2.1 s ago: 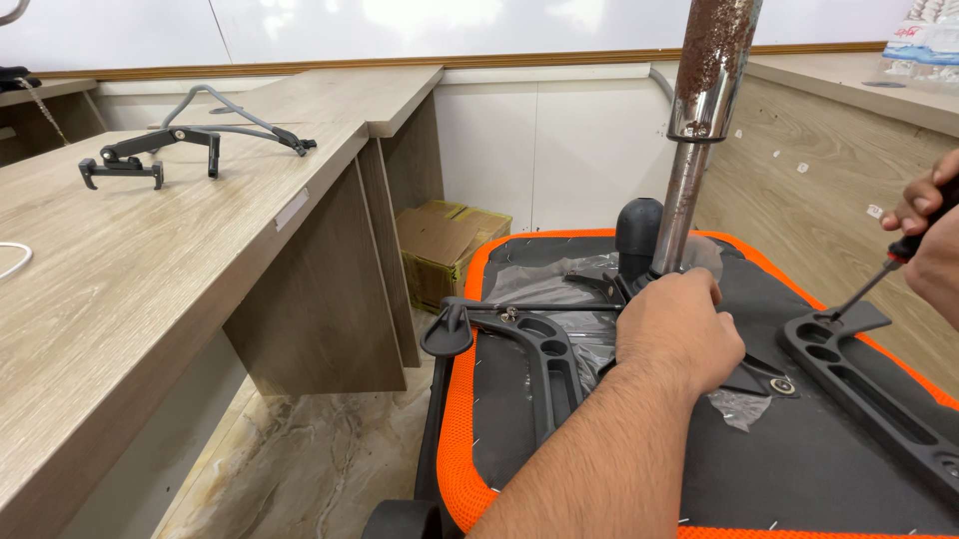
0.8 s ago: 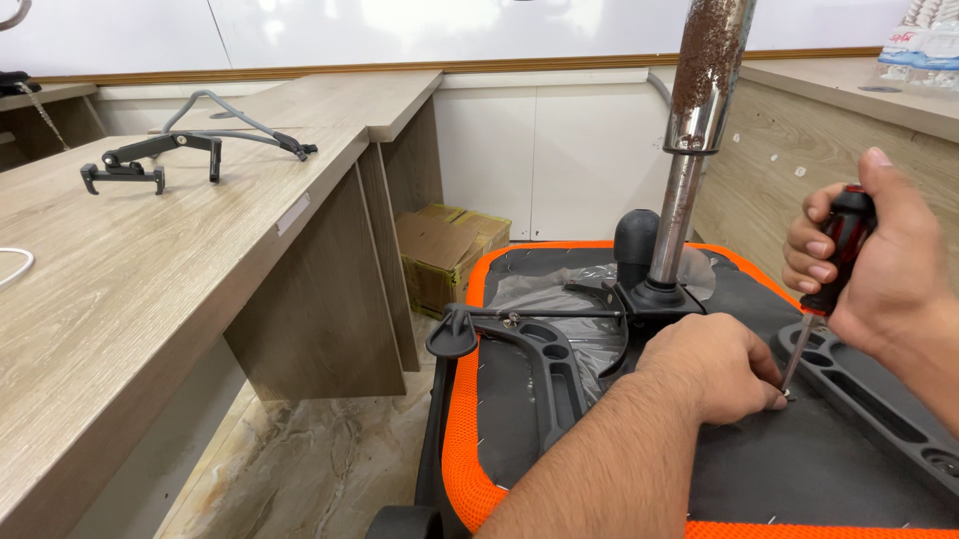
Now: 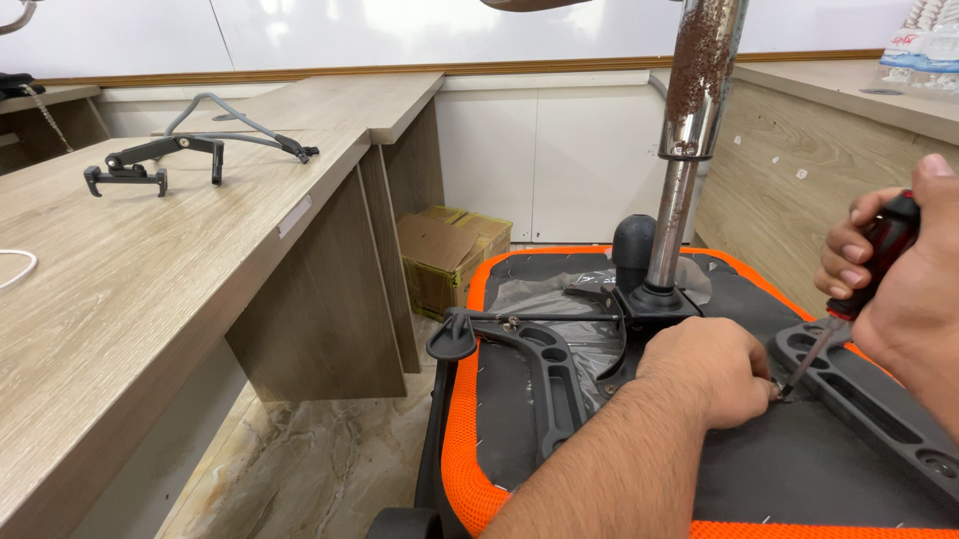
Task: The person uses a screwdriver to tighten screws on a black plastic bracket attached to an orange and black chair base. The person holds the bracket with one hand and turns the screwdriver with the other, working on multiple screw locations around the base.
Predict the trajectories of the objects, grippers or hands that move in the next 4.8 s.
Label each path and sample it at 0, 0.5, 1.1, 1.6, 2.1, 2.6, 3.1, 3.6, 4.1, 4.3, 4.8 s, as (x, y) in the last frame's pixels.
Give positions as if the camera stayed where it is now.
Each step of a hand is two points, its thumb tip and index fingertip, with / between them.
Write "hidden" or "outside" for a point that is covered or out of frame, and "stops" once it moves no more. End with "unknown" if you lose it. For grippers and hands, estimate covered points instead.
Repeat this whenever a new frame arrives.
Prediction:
black and red screwdriver: (854, 293) (819, 290) (856, 294) (841, 285) (823, 279) (829, 275) (830, 277) (811, 278) (825, 277) (830, 282) (823, 255)
left hand: (767, 399)/(762, 388) (766, 408)/(751, 388) (787, 400)/(766, 391) (787, 400)/(767, 391) (788, 394)/(770, 384) (787, 395)/(770, 386) (787, 387)/(769, 381) (781, 376)/(773, 365) (796, 364)/(783, 352) (796, 367)/(774, 348) (784, 362)/(769, 347)
right hand: (936, 167)/(865, 223) (884, 169)/(827, 228) outside/(879, 236) (914, 160)/(839, 228) (861, 168)/(816, 214) (855, 167)/(828, 205) (862, 153)/(842, 196) (836, 174)/(804, 225) (907, 166)/(821, 227) (858, 189)/(824, 240) (779, 225)/(780, 248)

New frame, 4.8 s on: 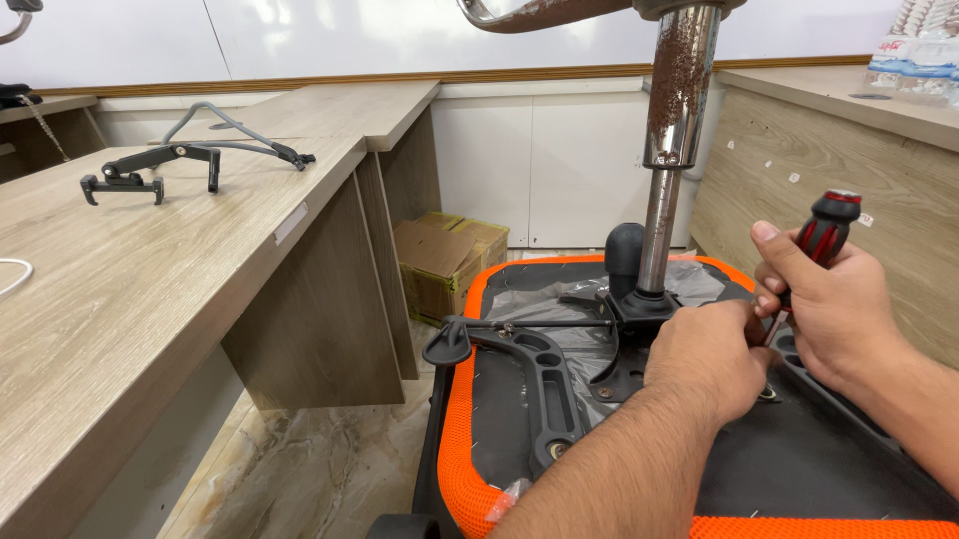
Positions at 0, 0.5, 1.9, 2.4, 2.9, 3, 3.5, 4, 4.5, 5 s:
black and red screwdriver: (809, 258) (799, 256) (789, 262) (798, 261) (812, 265) (812, 265) (801, 260) (782, 259) (780, 275) (775, 276)
left hand: (773, 364)/(758, 349) (775, 357)/(764, 342) (758, 361)/(753, 333) (751, 358)/(755, 340) (761, 351)/(751, 338) (768, 351)/(755, 331) (780, 363)/(764, 347) (771, 360)/(755, 345) stops
right hand: (766, 229)/(767, 251) (758, 237)/(761, 259) (743, 252)/(757, 264) (748, 246)/(753, 269) (761, 240)/(758, 255) (764, 238)/(765, 251) (760, 239)/(764, 255) (757, 242)/(755, 254) (783, 231)/(765, 237) (796, 225)/(782, 230)

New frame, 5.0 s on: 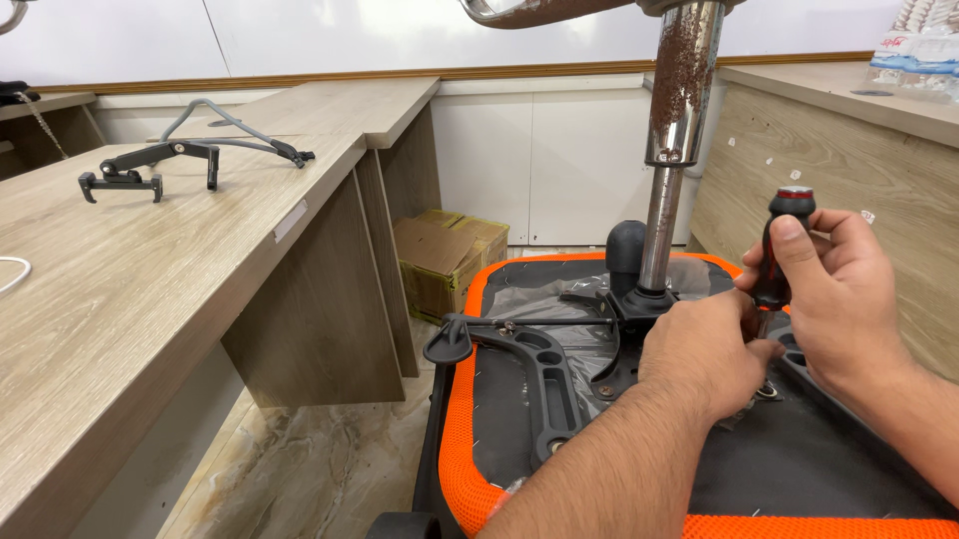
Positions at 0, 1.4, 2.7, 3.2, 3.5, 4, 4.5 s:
black and red screwdriver: (776, 273) (787, 274) (756, 269) (754, 261) (745, 259) (734, 263) (735, 258)
left hand: (774, 354)/(756, 336) (770, 344)/(749, 324) (764, 315)/(724, 299) (764, 301)/(727, 283) (756, 297)/(717, 290) stops
right hand: (798, 221)/(783, 227) (806, 217)/(796, 226) (763, 236)/(753, 238) (757, 244)/(732, 232) (749, 248)/(737, 243) (755, 244)/(735, 236) (745, 251)/(742, 237)

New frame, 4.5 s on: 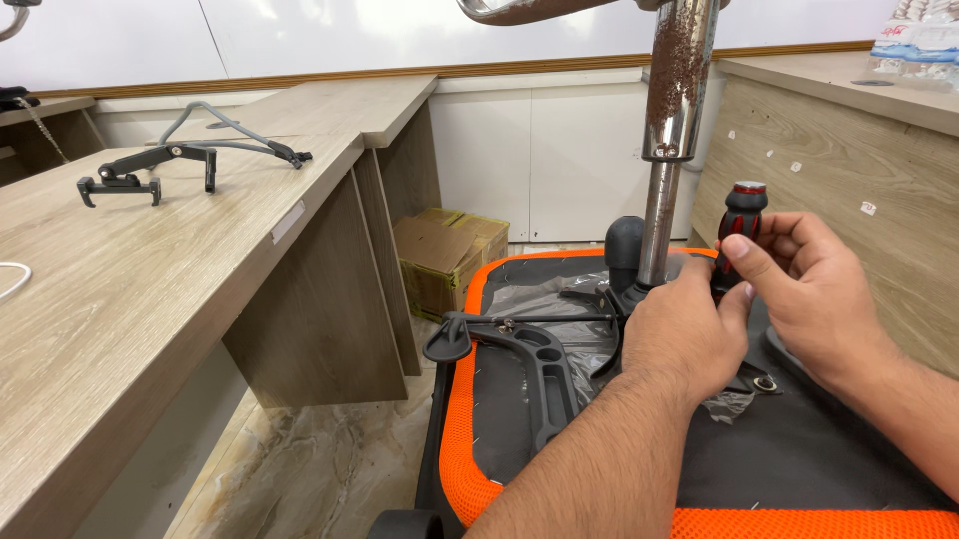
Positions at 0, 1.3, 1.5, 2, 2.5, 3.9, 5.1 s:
left hand: (750, 287)/(712, 290) (755, 289)/(719, 292) (754, 290)/(718, 293) (759, 291)/(720, 288) (765, 290)/(719, 288) (741, 340)/(711, 328) (726, 333)/(716, 327)
right hand: (743, 244)/(740, 230) (764, 231)/(740, 230) (760, 231)/(746, 228) (778, 224)/(751, 227) (771, 225)/(759, 221) (720, 261)/(732, 239) (711, 274)/(724, 245)

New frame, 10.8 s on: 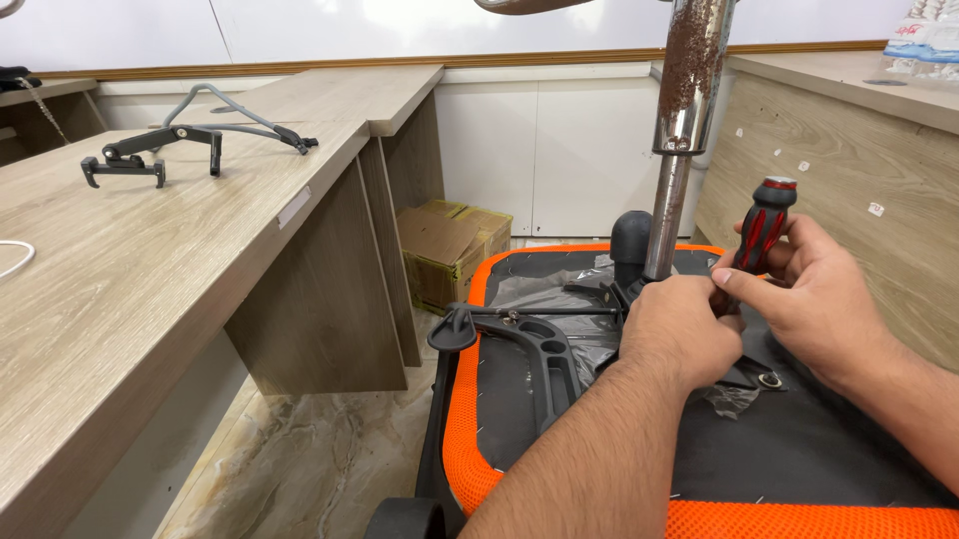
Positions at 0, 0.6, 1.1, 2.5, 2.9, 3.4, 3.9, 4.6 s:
black and red screwdriver: (754, 252) (751, 250) (745, 251) (748, 246) (760, 246) (761, 245) (748, 244) (780, 239)
left hand: (738, 329)/(722, 319) (744, 314)/(718, 318) (743, 321)/(715, 321) (765, 290)/(727, 286) (772, 295)/(735, 286) (769, 290)/(733, 284) (757, 295)/(721, 278) (698, 252)/(681, 248)
right hand: (725, 272)/(741, 234) (720, 279)/(731, 237) (718, 280)/(728, 241) (757, 241)/(762, 224) (754, 245)/(775, 220) (760, 238)/(761, 228) (737, 256)/(751, 232) (782, 225)/(809, 199)

